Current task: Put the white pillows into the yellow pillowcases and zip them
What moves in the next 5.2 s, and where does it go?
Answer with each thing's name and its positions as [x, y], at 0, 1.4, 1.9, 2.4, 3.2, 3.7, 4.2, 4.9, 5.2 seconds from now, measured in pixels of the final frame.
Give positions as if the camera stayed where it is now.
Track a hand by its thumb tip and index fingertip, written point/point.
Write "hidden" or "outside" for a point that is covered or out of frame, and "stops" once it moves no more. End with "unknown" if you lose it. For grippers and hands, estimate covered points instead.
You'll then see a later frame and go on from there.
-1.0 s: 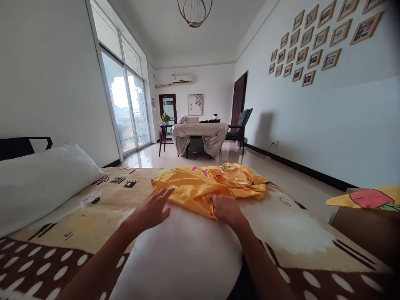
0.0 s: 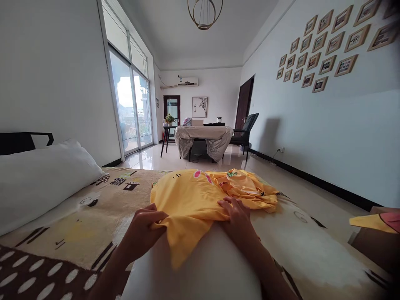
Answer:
yellow pillowcase with rabbit and carrot print: [189, 207] [194, 196] [195, 192] [193, 193] [201, 196] [202, 211] [196, 229] [197, 226] [195, 224]
left hand: [167, 223]/[166, 233] [170, 231]/[180, 223] [175, 215]/[174, 222] [168, 221]/[175, 219] [159, 205]/[164, 207] [170, 255]/[175, 255] [159, 295]/[158, 298] [169, 211]/[167, 218] [158, 197]/[157, 201]
right hand: [222, 215]/[216, 203] [236, 245]/[227, 233] [235, 215]/[230, 201] [232, 207]/[234, 203] [259, 196]/[260, 199] [279, 205]/[280, 208] [248, 220]/[242, 231] [233, 213]/[242, 222] [233, 206]/[236, 215]

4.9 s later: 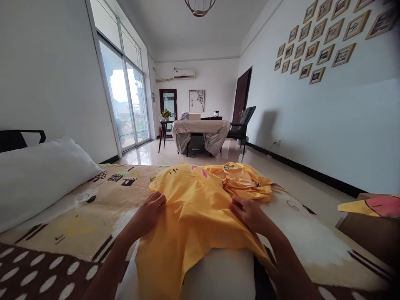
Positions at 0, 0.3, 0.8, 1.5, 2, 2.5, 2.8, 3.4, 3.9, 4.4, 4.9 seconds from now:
white pillow with dark blue patch: [216, 272] [216, 272] [209, 274] [210, 280] [209, 281] [212, 283] hidden hidden hidden hidden hidden
left hand: [166, 203]/[164, 211] [154, 191]/[154, 195] [169, 209]/[166, 211] [169, 208]/[163, 217] [170, 213]/[169, 214] [160, 210]/[158, 225] [158, 212]/[156, 226] [157, 252]/[166, 222] [154, 221]/[162, 222] [168, 211]/[169, 220] [173, 236]/[175, 245]
right hand: [229, 203]/[237, 211] [229, 197]/[231, 205] [218, 198]/[224, 204] [211, 206]/[208, 206] [210, 209]/[207, 206] [218, 207]/[213, 212] [223, 213]/[217, 218] [224, 243]/[217, 223] [224, 229]/[213, 227] [220, 210]/[214, 218] [208, 234]/[208, 246]

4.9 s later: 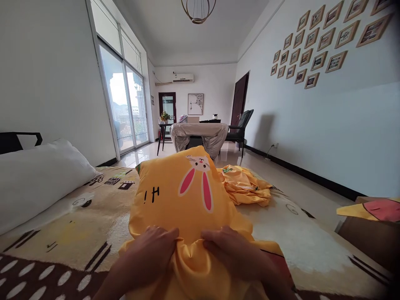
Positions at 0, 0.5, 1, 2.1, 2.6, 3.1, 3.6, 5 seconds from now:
yellow pillowcase with rabbit and carrot print: [188, 221] [188, 221] [188, 221] [191, 215] [195, 216] [195, 212] [199, 198] [189, 194]
left hand: [170, 243]/[172, 253] [171, 241]/[172, 250] [170, 241]/[171, 252] [162, 288]/[172, 266] [156, 275]/[157, 288] [132, 250]/[133, 255] [107, 180]/[124, 178] [160, 173]/[164, 169]
right hand: [206, 240]/[206, 254] [206, 240]/[209, 254] [206, 241]/[209, 255] [226, 253]/[224, 244] [223, 263]/[212, 254] [275, 237]/[263, 233] [296, 183]/[282, 180] [214, 175]/[219, 166]

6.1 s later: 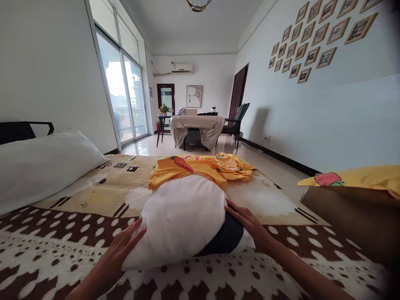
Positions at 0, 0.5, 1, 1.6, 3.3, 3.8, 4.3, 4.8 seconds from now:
white pillow with dark blue patch: [186, 212] [190, 161] [188, 188] [189, 185] [184, 182] [191, 191] [184, 192] [186, 205]
left hand: [129, 250]/[142, 230] [157, 142]/[160, 150] [187, 166]/[186, 175] [192, 173]/[188, 182] [169, 162]/[162, 176] [186, 171]/[179, 183] [199, 181]/[186, 189] [196, 188]/[186, 192]
right hand: [234, 233]/[224, 208] [229, 153]/[222, 151] [198, 176]/[207, 183] [196, 181]/[207, 186] unknown

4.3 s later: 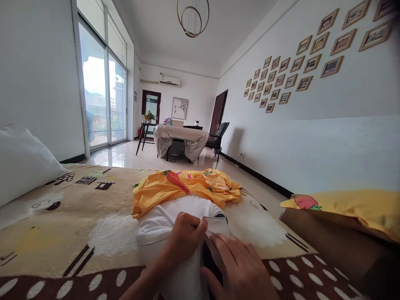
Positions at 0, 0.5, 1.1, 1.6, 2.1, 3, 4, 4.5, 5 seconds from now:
white pillow with dark blue patch: [181, 229] [183, 248] [198, 263] [199, 265] [180, 240] [177, 243] [178, 248] [179, 238] [184, 240]
left hand: [205, 218]/[190, 232] [202, 228]/[190, 236] [206, 234]/[193, 240] [214, 228]/[196, 239] [220, 229]/[219, 247] [230, 233]/[227, 244] [207, 208]/[192, 228] [199, 209]/[181, 231] [209, 211]/[195, 232]
right hand: [207, 265]/[209, 242] [194, 251]/[201, 251] [250, 261]/[253, 259] [251, 251]/[247, 262] [202, 238]/[210, 246] [213, 240]/[219, 240] unknown

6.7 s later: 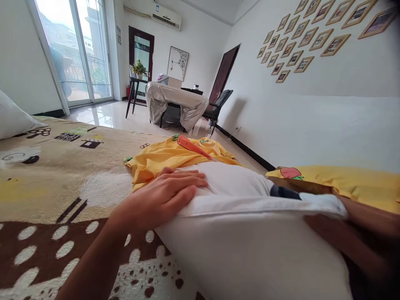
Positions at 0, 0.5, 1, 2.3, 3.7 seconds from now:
white pillow with dark blue patch: [244, 221] [215, 207] [220, 198] [210, 214] [228, 240]
left hand: [194, 188]/[208, 184] [193, 198]/[199, 198] [190, 184]/[195, 187] [186, 175]/[181, 186] [179, 188]/[185, 189]

